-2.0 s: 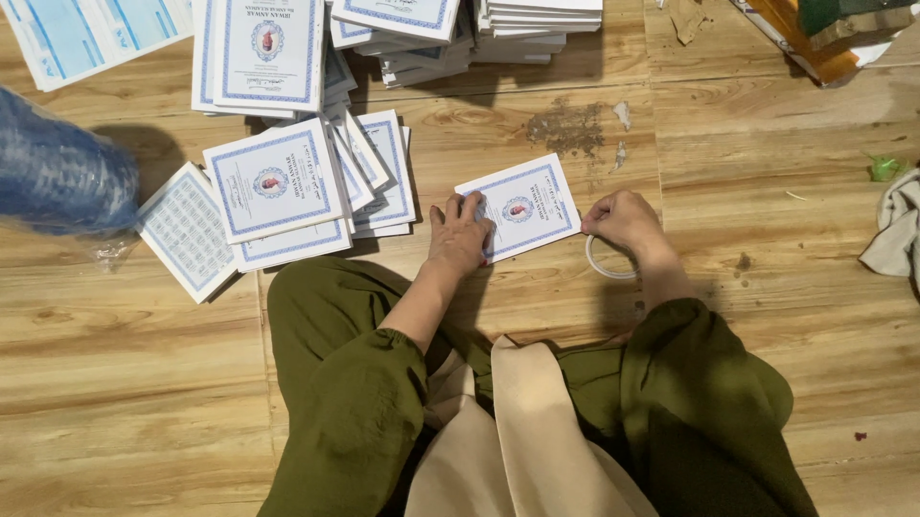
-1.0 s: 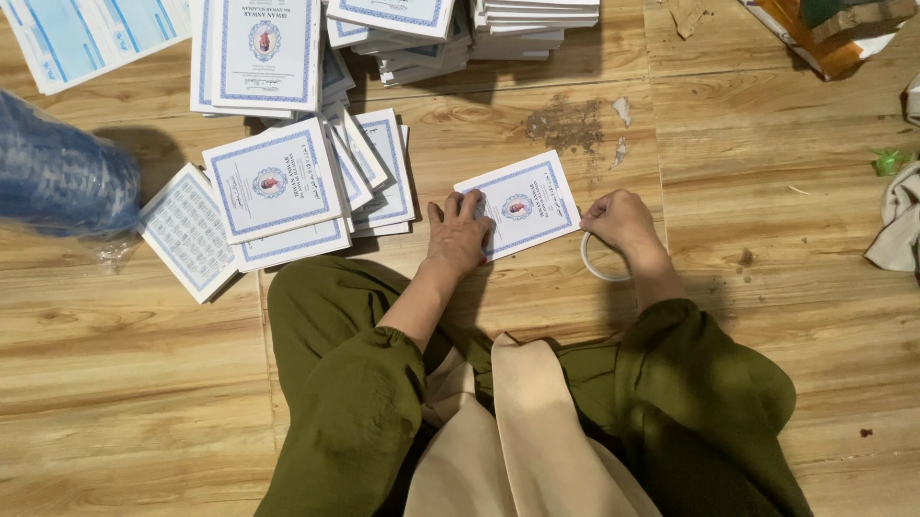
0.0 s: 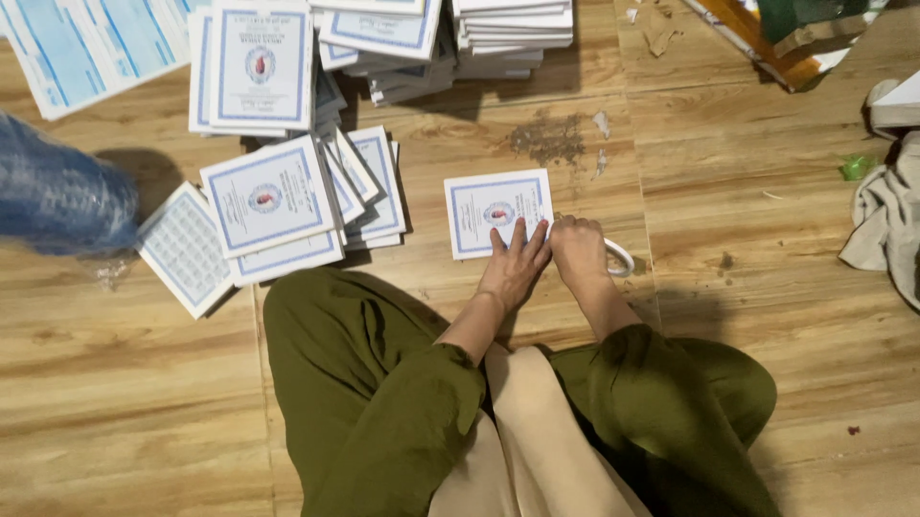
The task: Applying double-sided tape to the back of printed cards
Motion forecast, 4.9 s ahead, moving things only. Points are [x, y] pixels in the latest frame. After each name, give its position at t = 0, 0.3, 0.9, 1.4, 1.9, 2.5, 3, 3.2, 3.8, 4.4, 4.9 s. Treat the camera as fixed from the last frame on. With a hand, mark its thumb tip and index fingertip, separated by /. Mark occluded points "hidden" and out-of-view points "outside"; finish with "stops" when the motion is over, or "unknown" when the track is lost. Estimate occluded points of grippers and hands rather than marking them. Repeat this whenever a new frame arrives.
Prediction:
white double-sided tape roll: [611, 257] [610, 290] [606, 287] [496, 274] [492, 273] [580, 246] [585, 252] [586, 253] [584, 261] [628, 254] [604, 279]
white printed booklet with blue border: [499, 214] [484, 199] [516, 280] [510, 274] [509, 274] [511, 274] [512, 273] [513, 274] [508, 271] [501, 272] [462, 244]
left hand: [537, 269]/[552, 238] [489, 243]/[495, 217] [490, 243]/[492, 218] [456, 254]/[458, 242] [455, 246]/[456, 243] [454, 246]/[459, 241] [453, 246]/[459, 242] [455, 246]/[460, 243] [501, 253]/[440, 233] [526, 296]/[531, 217] [447, 217]/[449, 197]
right hand: [562, 232]/[560, 232] [589, 234]/[632, 213] [603, 245]/[593, 250] [469, 242]/[472, 245] [468, 244]/[468, 245] [547, 232]/[552, 224] [559, 225]/[562, 222] [557, 227]/[562, 223] [563, 225]/[563, 227] [580, 225]/[582, 224] [590, 217]/[629, 199]

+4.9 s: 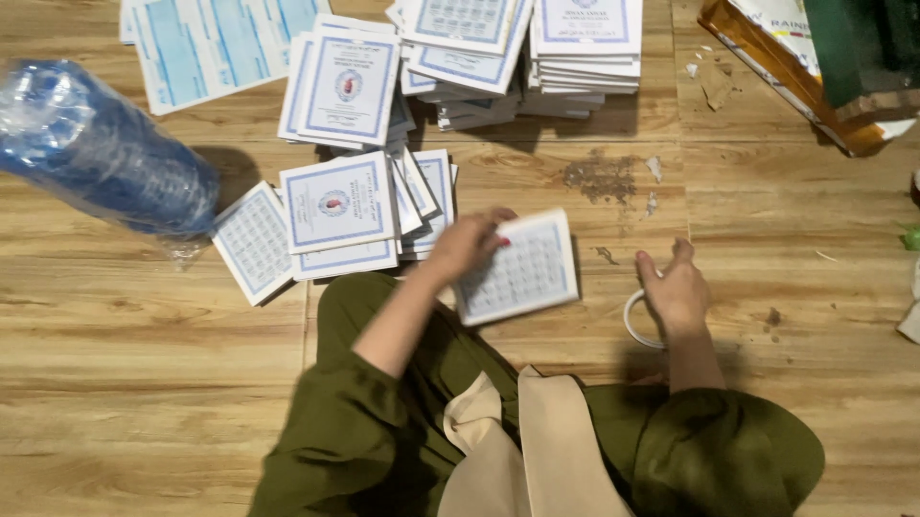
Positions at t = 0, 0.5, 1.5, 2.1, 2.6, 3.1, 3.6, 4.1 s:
white double-sided tape roll: [650, 319] [644, 318] [645, 298] [538, 302] [536, 305] [628, 299] [637, 315] [636, 315]
white printed booklet with blue border: [517, 267] [308, 225] stops
white printed booklet with blue border: [349, 86] [349, 86] [555, 312] stops
left hand: [506, 240]/[509, 221] [397, 140]/[342, 95] [525, 271]/[523, 252] [502, 278]/[508, 267] [508, 271]/[508, 269] stops
right hand: [641, 256]/[681, 244] [635, 258]/[664, 251] [663, 256]/[648, 266] [522, 268]/[523, 272] [523, 270]/[521, 273] [599, 276]/[604, 272] [613, 280]/[620, 280] [613, 278]/[620, 280]

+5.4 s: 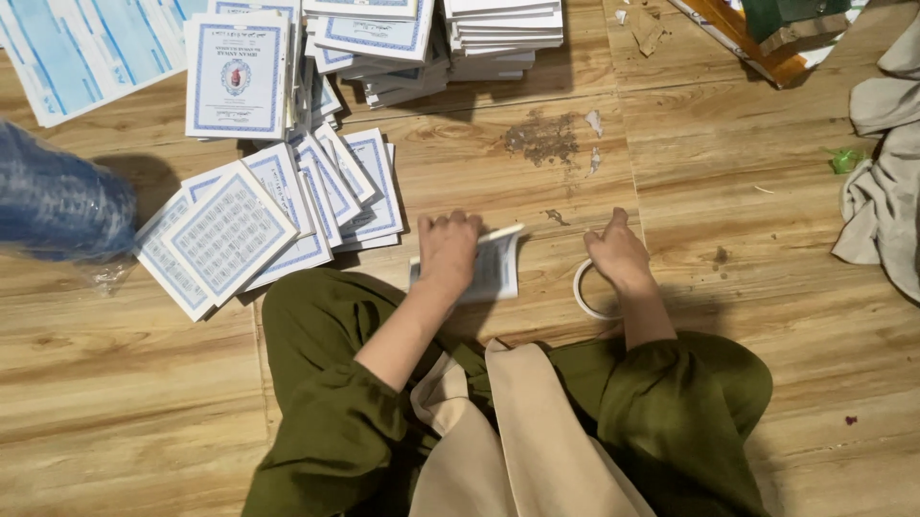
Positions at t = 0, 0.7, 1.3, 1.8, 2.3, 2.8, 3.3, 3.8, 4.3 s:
white double-sided tape roll: [601, 289] [525, 295] [495, 297] [495, 296] [553, 268] [591, 273] [589, 275] [586, 277] [613, 261]
white printed booklet with blue border: [474, 264] [482, 242] [496, 227] stops
left hand: [473, 242]/[475, 238] [468, 265]/[468, 217] [453, 265]/[456, 256] [457, 274]/[456, 258] [459, 270]/[453, 249] [459, 269]/[455, 256] [461, 269]/[456, 254] [517, 293]/[471, 252] [560, 302]/[552, 245]
right hand: [583, 241]/[613, 219] [508, 271]/[506, 268] [470, 271]/[473, 273] [468, 274]/[470, 275] [521, 255]/[530, 250] [562, 249]/[569, 248] [564, 246]/[570, 246] [567, 244]/[571, 246] [565, 247]/[562, 246]

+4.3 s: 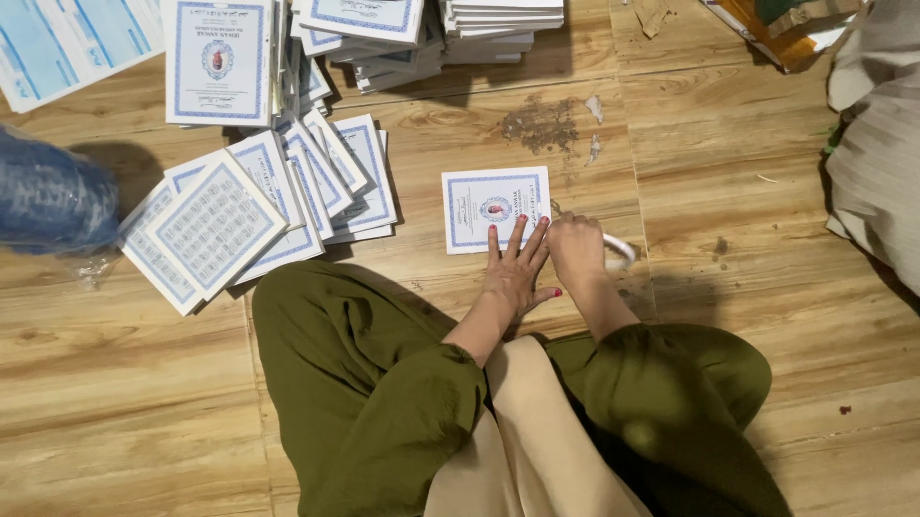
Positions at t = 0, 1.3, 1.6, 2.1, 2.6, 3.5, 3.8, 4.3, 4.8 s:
white double-sided tape roll: [614, 251] [552, 274] [557, 275] [556, 259] [591, 268] [506, 297] [506, 297] [513, 291] [598, 277]
white printed booklet with blue border: [496, 210] [216, 217] [180, 256] stops
white printed booklet with blue border: [217, 59] [217, 59] [213, 55] [179, 13] [500, 235] [506, 228] stops
left hand: [559, 293]/[552, 235] [223, 198]/[140, 169] [286, 130]/[225, 66] [137, 60]/[135, 37] [469, 278]/[489, 255] [461, 272]/[461, 253] stops
right hand: [564, 237]/[562, 235] [543, 214]/[546, 217] [542, 225]/[548, 219] [553, 228]/[555, 228] [596, 220]/[583, 231] [476, 274]/[481, 274] [477, 274]/[480, 275] [480, 278]/[497, 276] [565, 262]/[570, 258]

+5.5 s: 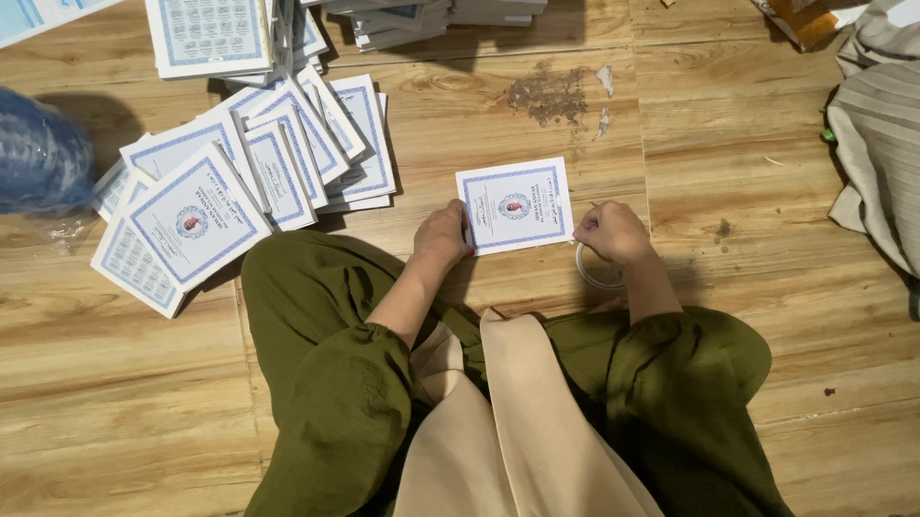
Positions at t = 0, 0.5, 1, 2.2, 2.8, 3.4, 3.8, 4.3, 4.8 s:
white double-sided tape roll: [602, 263] [600, 265] [598, 266] [623, 235] [547, 251] [492, 248] [489, 246] [539, 241] [592, 236]
white printed booklet with blue border: [515, 205] [514, 206] [515, 206] [544, 184] [513, 247] [514, 252] stops
left hand: [468, 250]/[463, 225] [452, 254]/[453, 218] [518, 311]/[477, 249] [505, 211]/[505, 198] [458, 220]/[459, 201] [452, 224]/[454, 217] stops
right hand: [576, 236]/[581, 236] [578, 234]/[580, 236] [579, 233]/[582, 236] [627, 211]/[634, 198] [530, 221]/[529, 219] [464, 220]/[465, 220] [462, 221]/[463, 222] [464, 215]/[477, 207] [561, 213]/[568, 207]

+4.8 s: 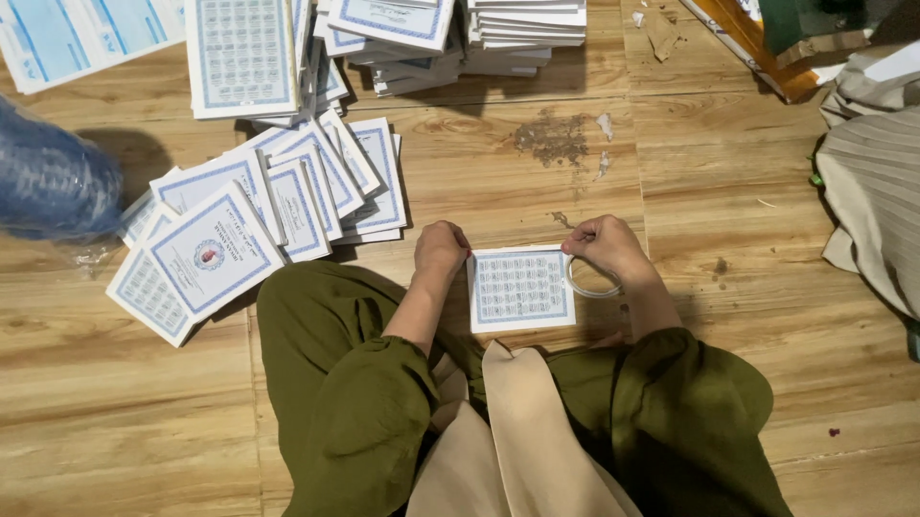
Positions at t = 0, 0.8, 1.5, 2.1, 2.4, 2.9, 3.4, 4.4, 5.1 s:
white double-sided tape roll: [594, 273] [592, 277] [590, 277] [592, 278] [627, 282] [617, 297] [602, 289] [634, 272] [518, 279]
white printed booklet with blue border: [522, 289] [521, 286] [523, 284] [519, 287] [513, 287] [498, 260] [287, 194] stops
white printed booklet with blue border: [241, 50] [241, 50] [241, 50] [241, 50] [241, 50] [241, 50] [237, 52] [469, 182] [538, 276]
left hand: [460, 253]/[467, 249] [462, 251]/[467, 246] [567, 296]/[558, 249] [566, 298]/[566, 242] [545, 301]/[552, 232] [483, 238]/[479, 224] [283, 135]/[225, 84] [389, 156]/[376, 142] [485, 273]/[481, 241]
right hand: [564, 250]/[570, 245] [573, 242]/[577, 240] [573, 242]/[577, 242] [572, 241]/[576, 242] [614, 231]/[629, 234] [618, 238]/[657, 223] [598, 233]/[621, 222] [654, 229]/[647, 237] [494, 247]/[496, 246]

